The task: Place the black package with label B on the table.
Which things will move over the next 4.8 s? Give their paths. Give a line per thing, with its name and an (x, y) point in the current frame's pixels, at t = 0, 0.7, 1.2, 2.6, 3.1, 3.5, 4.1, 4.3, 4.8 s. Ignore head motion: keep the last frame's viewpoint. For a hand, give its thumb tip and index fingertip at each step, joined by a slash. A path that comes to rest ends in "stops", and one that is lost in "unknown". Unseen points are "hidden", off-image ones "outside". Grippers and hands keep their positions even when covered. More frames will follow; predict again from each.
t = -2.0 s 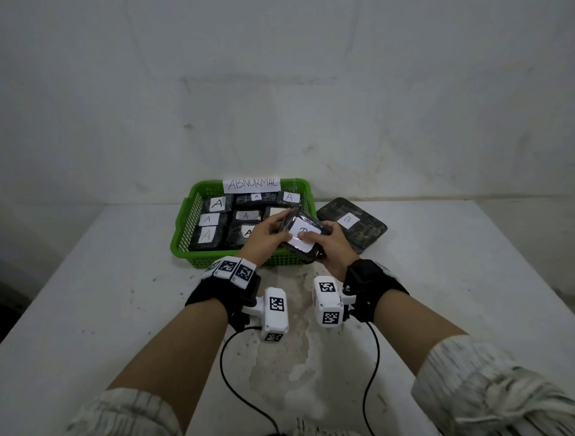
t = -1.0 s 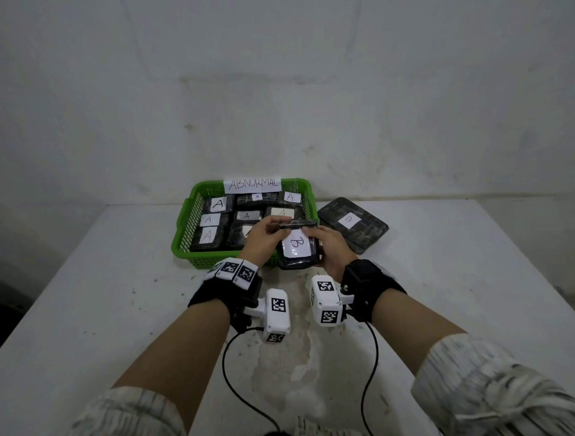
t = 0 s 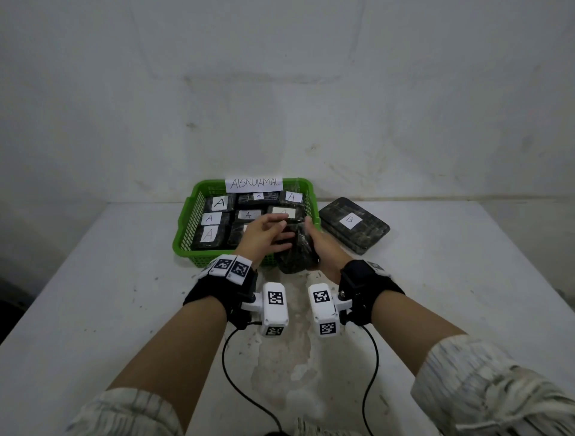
small black package labeled B: (296, 248) (294, 243) (293, 241) (303, 239) (297, 238) (304, 239) (298, 240) stops
left hand: (283, 223)/(287, 216) (288, 232)/(281, 220) (288, 231)/(280, 219) (288, 232)/(289, 215) (287, 229)/(279, 218) (289, 224)/(293, 216) (294, 230)/(285, 221) (291, 233)/(282, 220) (270, 226)/(277, 218)
right hand: (301, 218)/(288, 231) (296, 242)/(292, 235) (289, 257)/(291, 235) (291, 243)/(297, 232) (288, 247)/(309, 225) (291, 231)/(293, 222) (291, 245)/(289, 233) (289, 253)/(289, 234) (312, 226)/(311, 223)

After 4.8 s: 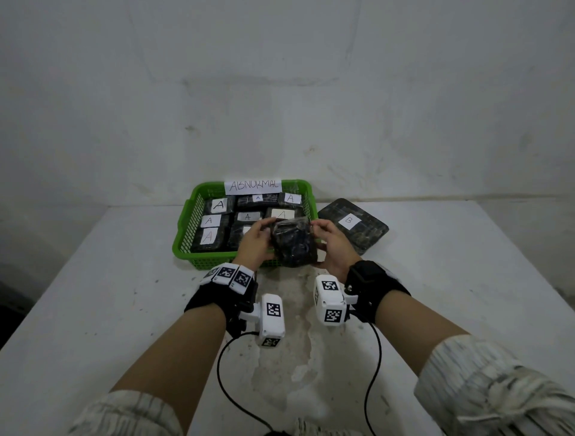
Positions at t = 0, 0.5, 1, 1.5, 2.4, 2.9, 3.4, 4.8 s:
small black package labeled B: (294, 242) (290, 246) (286, 240) (282, 240) (287, 245) (282, 242) (275, 234) (281, 233)
left hand: (270, 228)/(276, 219) (289, 226)/(280, 219) (288, 231)/(274, 216) (274, 219)/(269, 213) (292, 228)/(293, 235) (292, 225)/(289, 233) (276, 228)/(279, 234) (283, 227)/(278, 214)
right hand: (311, 228)/(310, 225) (291, 234)/(289, 231) (292, 242)/(282, 225) (291, 232)/(286, 228) (286, 242)/(289, 232) (283, 246)/(289, 229) (289, 231)/(287, 238) (283, 240)/(288, 236)

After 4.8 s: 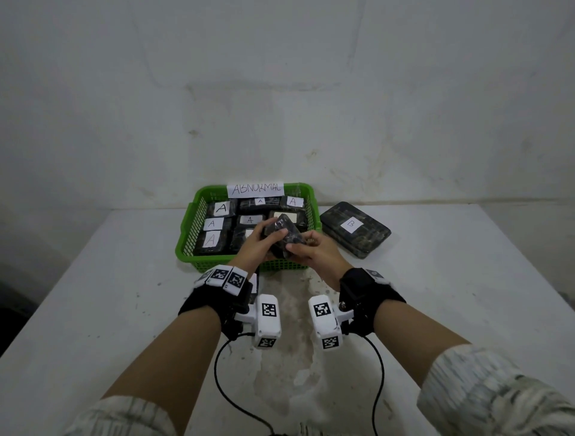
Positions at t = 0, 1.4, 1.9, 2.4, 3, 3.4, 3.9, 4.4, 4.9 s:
small black package labeled B: (284, 236) (288, 281) (279, 285) hidden hidden hidden hidden (279, 273) (279, 273)
large flat black package labeled B: (355, 229) (355, 229) (355, 229) (357, 222) (356, 229) (365, 232) (365, 215) (357, 222) (351, 218)
left hand: (286, 230)/(280, 218) (268, 257)/(274, 244) (272, 271)/(266, 249) (327, 250)/(313, 240) (327, 250)/(311, 244) (328, 250)/(312, 242) (350, 226)/(329, 215) (343, 245)/(324, 225) (338, 239)/(321, 222)
right hand: (286, 243)/(291, 240) (298, 277)/(299, 280) (289, 289)/(291, 293) (357, 246)/(370, 234) (350, 242)/(380, 233) (362, 237)/(381, 235) (370, 221)/(370, 215) (353, 250)/(357, 226) (366, 236)/(356, 225)

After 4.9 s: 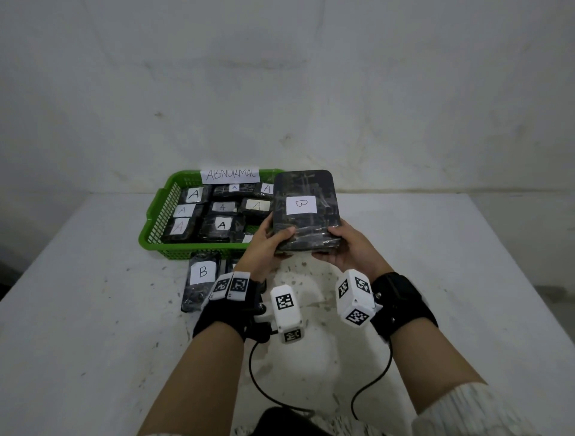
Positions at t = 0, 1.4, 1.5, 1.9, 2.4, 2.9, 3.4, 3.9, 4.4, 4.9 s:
large flat black package labeled B: (305, 210) (304, 224) (306, 222) (308, 233) (304, 241) (311, 254) (307, 252) (303, 238) (310, 247) (309, 238)
left hand: (295, 231)/(283, 213) (293, 234)/(278, 215) (295, 232)/(279, 214) (294, 232)/(279, 216) (291, 218)/(279, 207) (296, 221)/(293, 210) (294, 219)/(279, 208) (298, 200)/(306, 203) (299, 215)/(299, 211) (303, 228)/(287, 205)
right hand: (325, 229)/(317, 216) (310, 234)/(312, 224) (302, 245)/(310, 225) (307, 234)/(312, 223) (315, 225)/(319, 227) (315, 223)/(315, 221) (322, 208)/(318, 217) (320, 222)/(315, 205) (329, 207)/(321, 210) (319, 218)/(325, 212)

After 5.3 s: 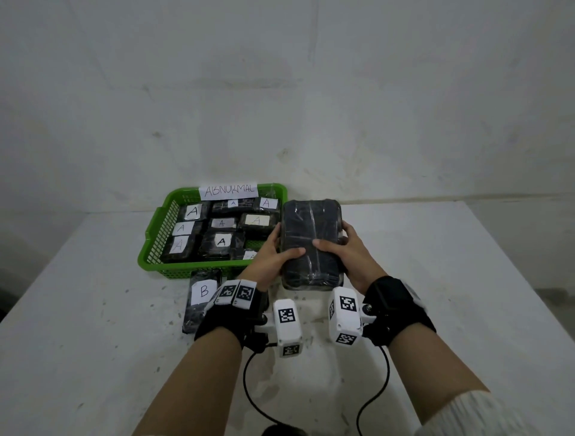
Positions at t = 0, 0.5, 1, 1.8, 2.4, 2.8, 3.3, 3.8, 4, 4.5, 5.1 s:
large flat black package labeled B: (312, 245) (309, 235) (317, 230) (310, 244) (309, 252) (319, 244) (323, 254) (315, 254) (315, 249) (315, 238) (312, 242)
left hand: (306, 251)/(286, 224) (299, 253)/(281, 227) (301, 230)/(303, 229) (308, 234)/(284, 221) (304, 221)/(284, 220) (285, 219)/(298, 214) (309, 232)/(306, 224) (312, 235)/(301, 209) (310, 231)/(302, 209) (313, 244)/(303, 214) (303, 247)/(297, 220)
right hand: (313, 243)/(330, 222) (312, 255)/(328, 227) (319, 248)/(323, 217) (313, 251)/(316, 230) (316, 238)/(319, 240) (346, 227)/(342, 223) (326, 216)/(316, 223) (320, 228)/(315, 228) (318, 234)/(317, 227) (314, 240)/(319, 220) (307, 257)/(325, 228)

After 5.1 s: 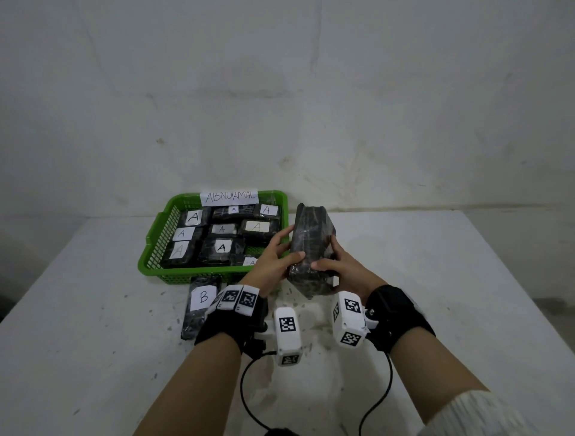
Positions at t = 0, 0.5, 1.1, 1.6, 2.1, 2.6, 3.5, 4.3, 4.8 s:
large flat black package labeled B: (312, 249) (313, 248) (305, 240) (304, 237) (301, 239) (316, 237) (309, 242) (325, 243) (316, 270)
left hand: (303, 254)/(297, 227) (310, 250)/(296, 221) (305, 250)/(290, 223) (306, 247)/(293, 223) (262, 217)/(297, 218) (309, 231)/(303, 219) (306, 242)/(297, 225) (317, 258)/(313, 244) (287, 285)/(282, 270)
right hand: (307, 264)/(325, 235) (313, 242)/(317, 240) (312, 253)/(308, 241) (311, 253)/(316, 237) (311, 256)/(314, 233) (335, 221)/(320, 230) (316, 248)/(315, 231) (333, 236)/(341, 236) (351, 251)/(345, 254)

